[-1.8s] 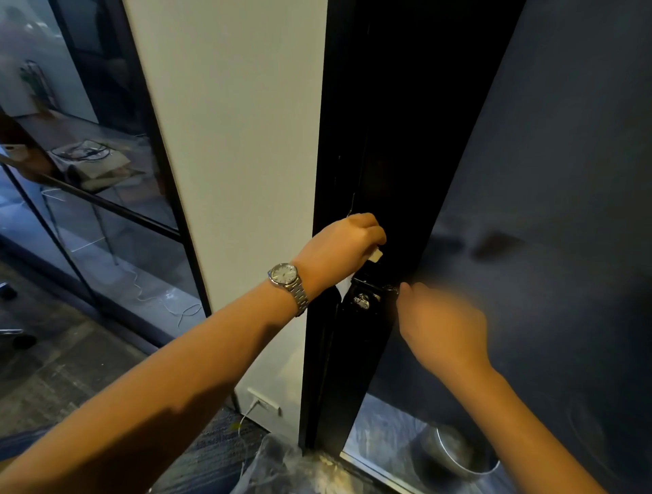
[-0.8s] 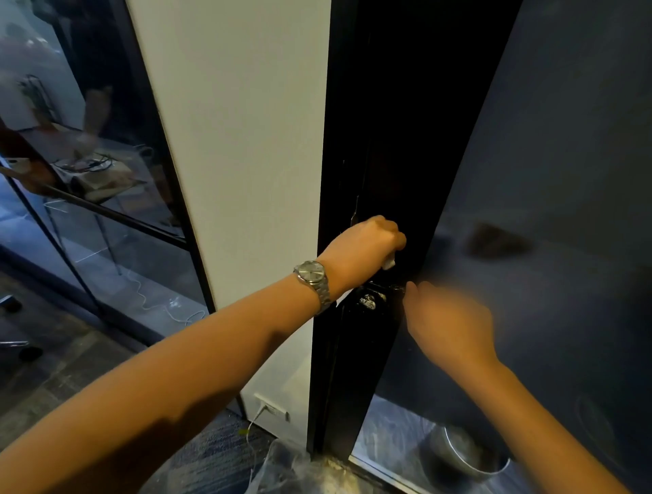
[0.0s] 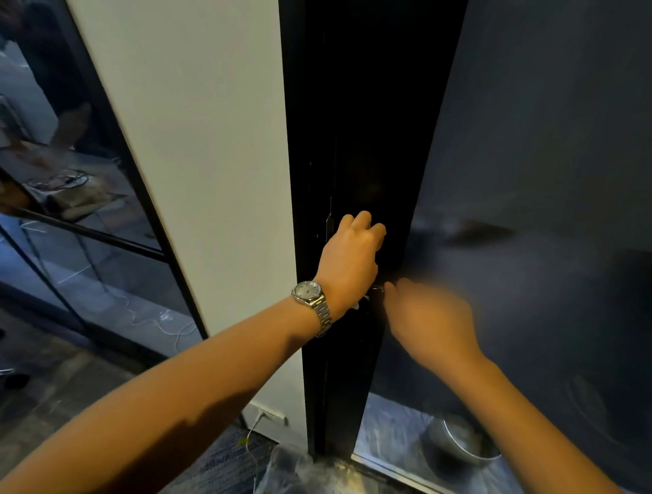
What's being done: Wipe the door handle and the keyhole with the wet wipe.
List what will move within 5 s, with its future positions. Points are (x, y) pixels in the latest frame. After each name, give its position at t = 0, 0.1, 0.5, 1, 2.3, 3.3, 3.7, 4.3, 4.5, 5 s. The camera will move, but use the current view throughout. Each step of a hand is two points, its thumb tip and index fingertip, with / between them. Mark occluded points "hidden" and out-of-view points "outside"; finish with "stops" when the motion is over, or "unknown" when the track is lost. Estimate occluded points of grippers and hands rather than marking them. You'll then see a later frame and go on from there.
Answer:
white wet wipe: (371, 263) (372, 264) (374, 264) (377, 264) (357, 254) (386, 275) (371, 246) (364, 250) (363, 245) (367, 262)
left hand: (371, 247)/(379, 236) (369, 245)/(375, 235) (379, 260)/(386, 256) (366, 251)/(377, 244) (348, 247)/(358, 220) (393, 256)/(394, 254) (370, 240)/(369, 227) (350, 244)/(353, 232) (349, 238)/(348, 231) (350, 243)/(360, 235)

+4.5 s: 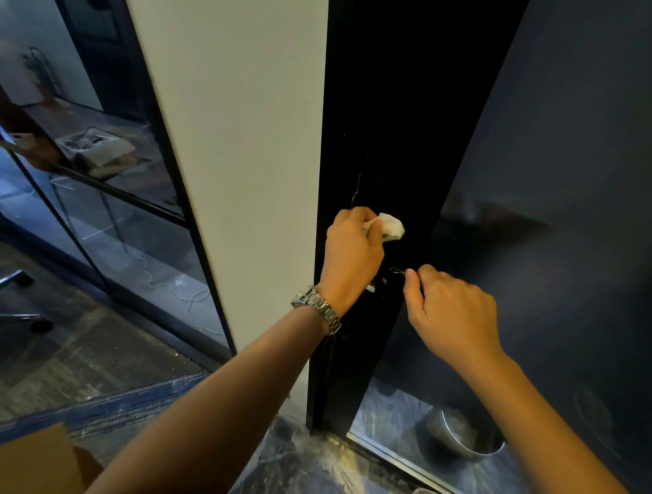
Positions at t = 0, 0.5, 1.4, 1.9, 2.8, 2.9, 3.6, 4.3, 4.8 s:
white wet wipe: (388, 227) (391, 244) (349, 277) (380, 288) (371, 286) (346, 270) (378, 297) (382, 303) (373, 283)
left hand: (375, 218)/(374, 212) (375, 223)/(386, 216) (380, 289)/(383, 284) (381, 299)/(384, 285) (366, 288)/(357, 251) (376, 276)/(365, 237) (365, 275)/(362, 273) (365, 278)/(365, 270) (381, 292)/(371, 268)

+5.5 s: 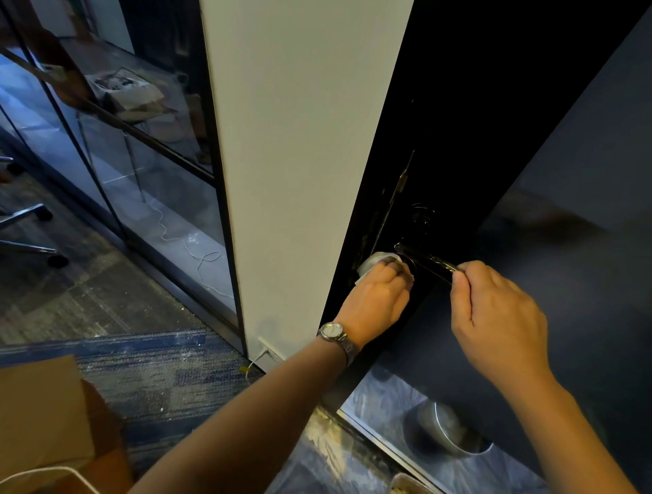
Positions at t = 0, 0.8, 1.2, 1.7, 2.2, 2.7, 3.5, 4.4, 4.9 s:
white wet wipe: (379, 261) (398, 275) (404, 289) (401, 272) (394, 278) (392, 285) (368, 273) (381, 245) (405, 273)
left hand: (410, 284)/(411, 281) (410, 273)/(400, 260) (406, 275)/(399, 248) (412, 274)/(398, 254) (398, 274)/(392, 259) (390, 269)/(395, 264) (409, 273)/(405, 248) (396, 295)/(414, 282) (419, 273)/(402, 249)

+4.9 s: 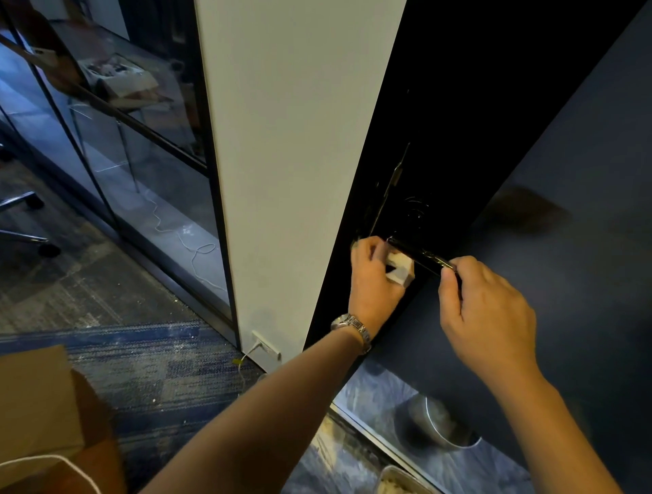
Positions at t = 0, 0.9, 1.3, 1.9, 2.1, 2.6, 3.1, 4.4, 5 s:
white wet wipe: (398, 268) (383, 283) (363, 248) (381, 265) (397, 281) (387, 274) (386, 264) (433, 226) (518, 254)
left hand: (412, 268)/(395, 244) (387, 251)/(382, 256) (403, 269)/(404, 262) (398, 278)/(398, 269) (397, 285)/(397, 265) (387, 258)/(384, 252) (394, 258)/(385, 250) (428, 202)/(433, 203) (501, 157)/(500, 155)
right hand: (445, 270)/(448, 276) (446, 271)/(449, 277) (446, 271)/(449, 277) (446, 267)/(447, 276) (444, 268)/(448, 274) (444, 271)/(448, 273) (443, 270)/(448, 274) (443, 268)/(446, 276) (540, 205)/(513, 203)

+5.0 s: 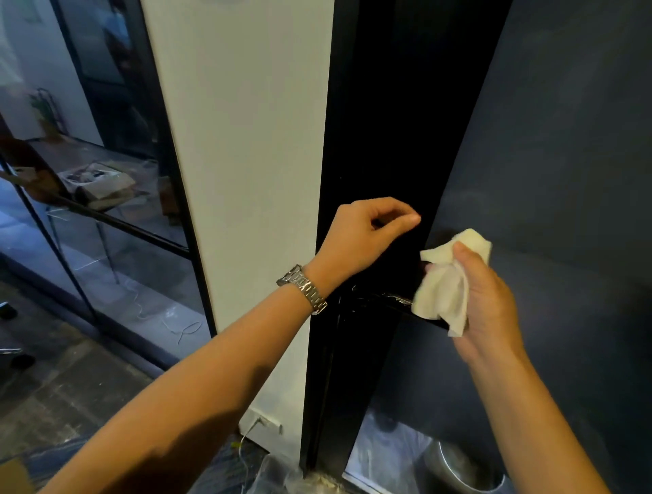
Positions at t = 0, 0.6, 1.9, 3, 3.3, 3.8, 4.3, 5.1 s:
white wet wipe: (448, 282) (447, 321) (373, 287) (383, 289) (390, 285) (431, 310) (376, 326) (399, 309)
left hand: (414, 215)/(416, 212) (396, 245)/(414, 196) (396, 239)/(419, 188) (394, 240)/(418, 196) (393, 239)/(417, 195) stops
right hand: (451, 244)/(435, 245) (455, 329)/(447, 302) (389, 320)/(388, 288) (381, 283)/(402, 313) (407, 301)/(408, 310) (429, 328)/(423, 351) (382, 310)/(382, 329) (374, 336)/(377, 336)

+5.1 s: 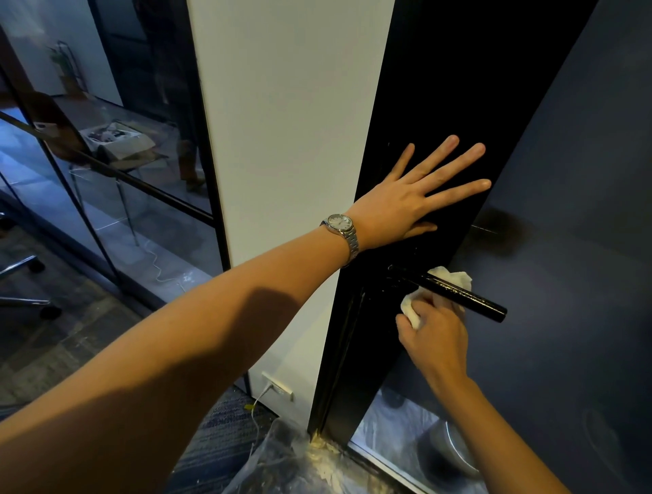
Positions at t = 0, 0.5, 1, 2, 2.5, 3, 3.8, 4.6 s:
white wet wipe: (433, 292) (408, 319) (406, 326) (385, 292) (388, 304) (378, 309) (395, 284) (393, 291)
right hand: (403, 319)/(407, 319) (416, 321)/(408, 316) (412, 320)/(408, 314) (383, 308)/(382, 296) (386, 305)/(389, 305) (394, 283)/(394, 293) (395, 287)/(393, 280) (385, 308)/(401, 287)

